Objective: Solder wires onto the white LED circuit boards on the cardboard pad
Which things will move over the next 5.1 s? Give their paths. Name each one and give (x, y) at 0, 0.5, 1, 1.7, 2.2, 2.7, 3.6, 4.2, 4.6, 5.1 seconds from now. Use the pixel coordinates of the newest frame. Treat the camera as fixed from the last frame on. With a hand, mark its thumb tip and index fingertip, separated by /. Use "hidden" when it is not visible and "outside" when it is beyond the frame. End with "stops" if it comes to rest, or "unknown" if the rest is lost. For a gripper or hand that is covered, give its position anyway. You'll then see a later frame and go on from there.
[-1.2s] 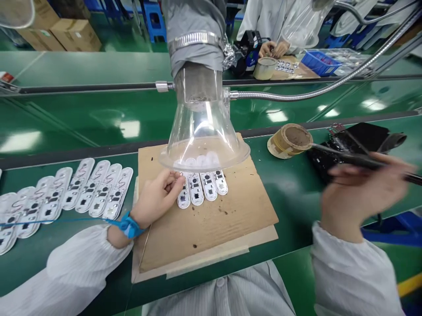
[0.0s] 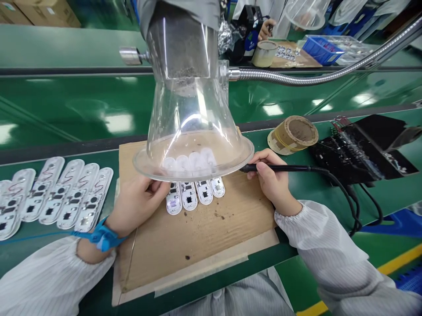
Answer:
black soldering iron: (267, 168) (265, 167) (263, 170) (262, 169) (254, 175) (252, 177) (251, 177) (273, 169) (348, 164) (255, 170)
thin solder wire: (160, 182) (163, 183) (161, 182) (160, 180) (158, 178) (157, 178) (156, 177) (155, 177) (148, 169) (154, 172)
left hand: (164, 178)/(151, 195) (169, 179)/(157, 194) (165, 179)/(151, 195) (165, 178)/(153, 191) (161, 177)/(148, 190) (161, 176)/(150, 190) (159, 175)/(147, 189) (158, 176)/(145, 189) (154, 172)/(147, 180) (157, 173)/(152, 178)
right hand: (255, 161)/(249, 163) (254, 161)/(249, 164) (253, 163)/(247, 166) (254, 161)/(248, 165) (244, 170)/(239, 171) (241, 173)/(236, 174) (240, 172)/(236, 174) (266, 162)/(259, 164) (359, 155)/(344, 154) (246, 157)/(240, 166)

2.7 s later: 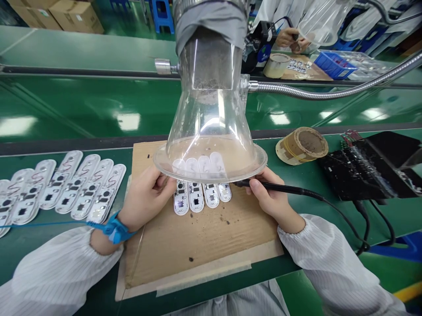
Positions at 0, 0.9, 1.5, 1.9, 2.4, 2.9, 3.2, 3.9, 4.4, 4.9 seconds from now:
black soldering iron: (260, 184) (260, 185) (282, 179) (358, 179) (264, 178) (254, 187) stops
thin solder wire: (167, 178) (167, 177) (166, 177) (160, 169) (165, 172) (170, 172) stops
left hand: (171, 177)/(160, 189) (170, 176)/(158, 188) (169, 177)/(156, 188) (165, 172)/(158, 180) (168, 173)/(163, 178) (168, 173)/(161, 182) stops
right hand: (249, 180)/(244, 180) (249, 179)/(243, 181) (275, 171)/(267, 173) (370, 171)/(354, 170) (256, 165)/(249, 173) (245, 179)/(238, 182) (244, 181)/(238, 183) (243, 181)/(238, 183) (247, 179)/(241, 181) (244, 180)/(238, 183)

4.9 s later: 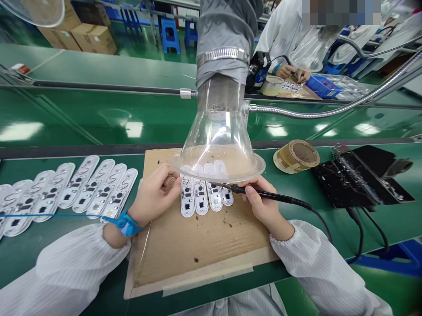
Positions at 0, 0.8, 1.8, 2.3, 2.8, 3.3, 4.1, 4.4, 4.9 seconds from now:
black soldering iron: (255, 192) (254, 192) (248, 197) stops
right hand: (245, 185)/(240, 188) (246, 186)/(240, 188) (235, 193)/(229, 190) (236, 192)/(230, 190) (231, 195)/(225, 190) stops

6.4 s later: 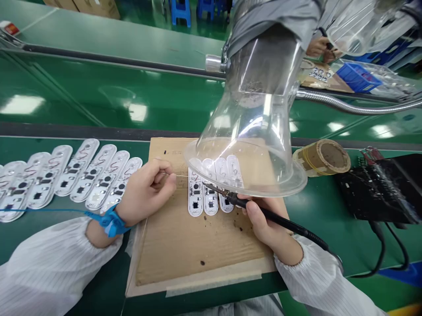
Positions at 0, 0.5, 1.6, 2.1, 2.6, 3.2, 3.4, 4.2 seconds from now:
black soldering iron: (258, 211) (256, 210) (248, 212) (246, 212) (244, 214) (257, 210) stops
right hand: (245, 203)/(238, 198) (238, 200)/(229, 198) (232, 207)/(223, 197) (227, 209)/(222, 198) (226, 209)/(221, 200) (243, 202)/(237, 200) (244, 202)/(240, 200) (244, 198)/(238, 198)

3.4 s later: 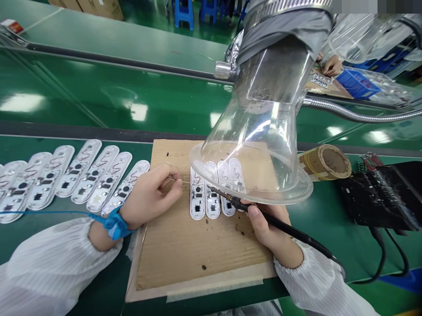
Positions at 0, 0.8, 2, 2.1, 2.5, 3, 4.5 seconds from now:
black soldering iron: (261, 215) (260, 213) (258, 212) (258, 212) (257, 212) (257, 212) (277, 214)
left hand: (176, 180)/(176, 184) (177, 180)/(176, 186) (179, 181)/(174, 189) (179, 181)/(174, 189) (179, 182)/(173, 189) (179, 182)/(174, 189) (186, 180)/(182, 182)
right hand: (248, 206)/(243, 204) (247, 203)/(241, 202) (242, 203)/(238, 201) (242, 203)/(238, 201) (242, 203)/(238, 200) (243, 203)/(237, 201) (255, 204)/(251, 189)

